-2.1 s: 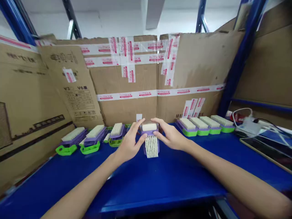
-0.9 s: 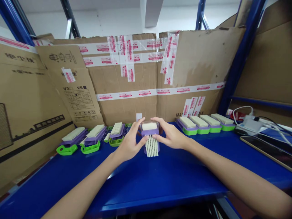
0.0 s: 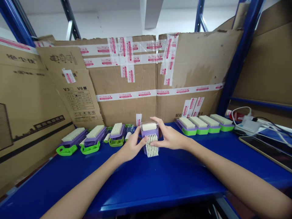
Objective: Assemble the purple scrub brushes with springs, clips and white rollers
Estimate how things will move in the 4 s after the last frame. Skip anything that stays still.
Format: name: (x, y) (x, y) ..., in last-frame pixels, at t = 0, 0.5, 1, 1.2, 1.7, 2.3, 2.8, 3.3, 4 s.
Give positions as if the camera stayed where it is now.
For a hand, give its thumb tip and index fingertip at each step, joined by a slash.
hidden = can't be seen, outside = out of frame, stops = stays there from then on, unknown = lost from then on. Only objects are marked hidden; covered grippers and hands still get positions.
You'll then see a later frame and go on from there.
purple scrub brush with green end cap: (151, 139) (151, 139) (149, 138) (150, 139) (150, 137) (146, 135) (147, 139) (146, 146) (145, 146)
left hand: (148, 136)/(149, 127) (150, 140)/(149, 130) (152, 143)/(148, 128) (151, 145)/(148, 127) (152, 147)/(148, 127) (146, 131)/(144, 128) (147, 131)/(148, 134) (148, 132)/(147, 142) (149, 133)/(146, 143)
right hand: (151, 145)/(150, 118) (149, 150)/(148, 122) (151, 158)/(146, 132) (153, 159)/(146, 132) (153, 158)/(147, 133) (150, 151)/(153, 139) (148, 151)/(155, 137) (147, 153)/(155, 145) (148, 150)/(155, 144)

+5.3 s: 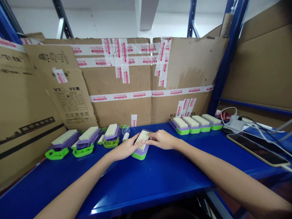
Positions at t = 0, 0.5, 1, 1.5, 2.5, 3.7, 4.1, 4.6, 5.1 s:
purple scrub brush with green end cap: (142, 145) (142, 144) (144, 143) (145, 143) (147, 144) (145, 139) (147, 140) (148, 140) (153, 136)
left hand: (145, 142)/(146, 135) (147, 152)/(147, 132) (148, 148)/(150, 133) (148, 148)/(148, 134) (145, 146)/(149, 142) (146, 147)/(141, 127) (147, 147)/(142, 126) (147, 147)/(142, 126) (147, 148)/(147, 131)
right hand: (145, 144)/(151, 143) (146, 142)/(153, 143) (147, 140)/(153, 139) (146, 138)/(149, 131) (150, 145)/(149, 133) (151, 132)/(148, 127) (144, 145)/(150, 125) (145, 146)/(149, 125) (150, 139)/(154, 122)

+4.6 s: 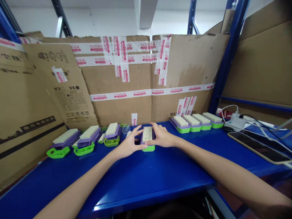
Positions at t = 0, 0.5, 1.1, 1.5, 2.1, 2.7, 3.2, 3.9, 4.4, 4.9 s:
purple scrub brush with green end cap: (148, 139) (153, 134) (152, 136) (157, 132) (168, 127) (168, 127) (169, 127) stops
left hand: (147, 146)/(143, 125) (148, 146)/(147, 129) (145, 142)/(146, 142) (144, 141)/(145, 141) (142, 141)/(143, 138) (133, 132)/(132, 130) (127, 129)/(124, 128) (121, 130)/(119, 126) (118, 130)/(119, 128) (133, 133)/(133, 127)
right hand: (145, 144)/(149, 123) (150, 137)/(154, 120) (149, 137)/(145, 131) (154, 132)/(151, 129) (165, 126)/(161, 125) (166, 125)/(164, 124) (166, 125)/(163, 126) (151, 140)/(147, 138) stops

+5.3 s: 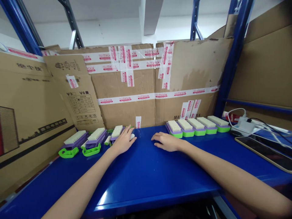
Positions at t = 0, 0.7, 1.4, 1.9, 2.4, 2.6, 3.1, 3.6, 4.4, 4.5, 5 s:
white roller: (132, 137) (134, 139) (154, 147) (157, 151) (155, 154) (156, 154) (156, 154) (155, 154) (155, 155) stops
green plastic end cap: (116, 145) (116, 145) (116, 145) (116, 145) (119, 145) (120, 145) (122, 145) (131, 142) (144, 150) stops
left hand: (135, 136)/(134, 128) (135, 141)/(136, 137) (150, 148)/(149, 145) (152, 153)/(153, 150) (131, 140)/(129, 138) (128, 144)/(127, 137) (120, 146)/(121, 137) (131, 145)/(131, 143) (144, 154)/(149, 144) (144, 154)/(149, 144) (146, 147)/(147, 141)
right hand: (155, 144)/(151, 142) (155, 144)/(151, 142) (159, 126)/(159, 130) (153, 139)/(155, 140) (149, 149)/(153, 150) (149, 150)/(151, 149) (149, 150)/(151, 149) (149, 149)/(150, 148) (148, 147)/(154, 149) (148, 145)/(156, 148) (150, 139)/(157, 145)

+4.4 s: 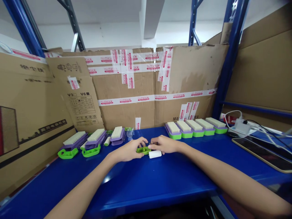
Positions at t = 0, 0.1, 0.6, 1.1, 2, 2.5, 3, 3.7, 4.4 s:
clear plastic cover: (130, 134) (130, 134) (130, 134) (133, 135) (136, 137) (147, 134) (156, 139) (158, 146) (158, 146)
left hand: (144, 154)/(148, 145) (144, 155)/(149, 144) (146, 147)/(146, 142) (132, 139)/(135, 134) (135, 140)/(137, 136) (145, 138)/(147, 134) (136, 130)/(137, 130) (132, 135)/(132, 133) (131, 137)/(132, 134)
right hand: (148, 148)/(154, 150) (148, 145)/(155, 149) (150, 140)/(156, 146) (154, 141)/(158, 144) (154, 141)/(155, 143) (152, 136)/(146, 128) (154, 140)/(155, 138) (154, 144)/(156, 145) (151, 137)/(152, 137)

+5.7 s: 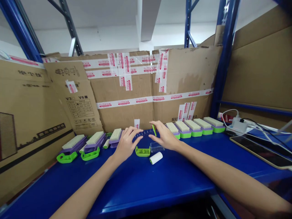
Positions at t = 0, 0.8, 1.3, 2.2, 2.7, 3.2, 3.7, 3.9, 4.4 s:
metal spring with green clip: (146, 132) (147, 131) (148, 131) (149, 141) stops
purple brush body with white bristles: (116, 137) (116, 137) (116, 137) (116, 137) (116, 137) (117, 137) (119, 138) (123, 142) (123, 142)
left hand: (141, 136)/(143, 132) (140, 137)/(139, 134) (140, 135)/(139, 135) (141, 142)/(142, 144) (141, 146)/(142, 143) (126, 135)/(123, 129) (126, 135)/(125, 133) (126, 133)/(127, 131) (131, 137)/(127, 129)
right hand: (149, 135)/(148, 124) (154, 130)/(153, 125) (155, 132)/(155, 128) (156, 136)/(157, 136) (156, 137)/(158, 136) (155, 132)/(157, 130) stops

